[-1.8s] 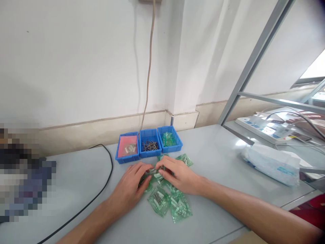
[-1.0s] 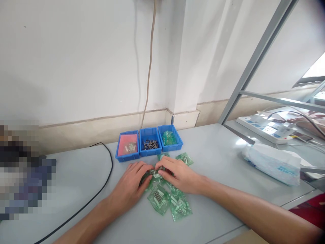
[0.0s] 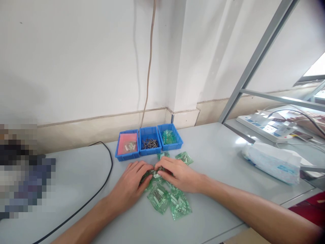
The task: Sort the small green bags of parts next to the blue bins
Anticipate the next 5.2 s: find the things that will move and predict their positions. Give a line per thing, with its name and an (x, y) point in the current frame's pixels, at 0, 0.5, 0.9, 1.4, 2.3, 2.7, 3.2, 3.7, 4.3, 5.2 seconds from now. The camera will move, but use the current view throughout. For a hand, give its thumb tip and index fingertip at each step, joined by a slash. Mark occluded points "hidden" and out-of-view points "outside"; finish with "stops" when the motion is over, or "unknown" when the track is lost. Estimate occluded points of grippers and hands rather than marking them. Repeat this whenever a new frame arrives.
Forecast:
right hand: (159, 172)/(156, 172) (160, 171)/(155, 171) (164, 166)/(156, 167) (160, 169)/(159, 170) (160, 170)/(158, 170) (159, 172)/(157, 172) (159, 172)/(157, 172) (160, 173)/(156, 173) (159, 173)/(157, 173) (159, 176)/(156, 175)

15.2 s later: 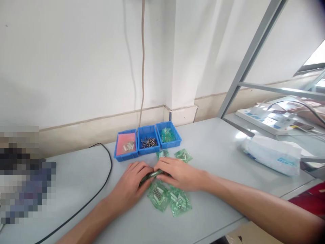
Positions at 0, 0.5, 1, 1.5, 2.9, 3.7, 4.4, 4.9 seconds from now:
small green bag of screws and white wall plugs: (154, 174) (154, 173) (155, 170) (157, 164) (156, 165) (155, 168) stops
left hand: (152, 177)/(155, 176) (152, 177)/(155, 175) (152, 176)/(154, 176) (151, 176)/(155, 174) (151, 177)/(152, 178) (151, 176)/(149, 180) (151, 177)/(150, 180) (151, 176)/(152, 179)
right hand: (158, 177)/(155, 174) (157, 175)/(155, 174) (158, 168)/(158, 170) (161, 161)/(161, 163) (160, 163)/(161, 165) (159, 168)/(159, 170) stops

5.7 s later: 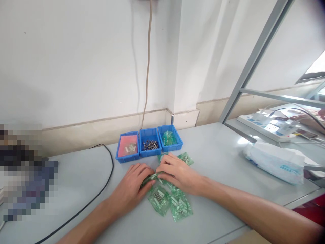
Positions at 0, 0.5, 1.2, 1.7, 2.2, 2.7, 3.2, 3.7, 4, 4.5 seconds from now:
right hand: (159, 175)/(157, 176) (157, 178)/(157, 176) (161, 180)/(161, 180) (161, 179)/(160, 178) (159, 180)/(159, 178) stops

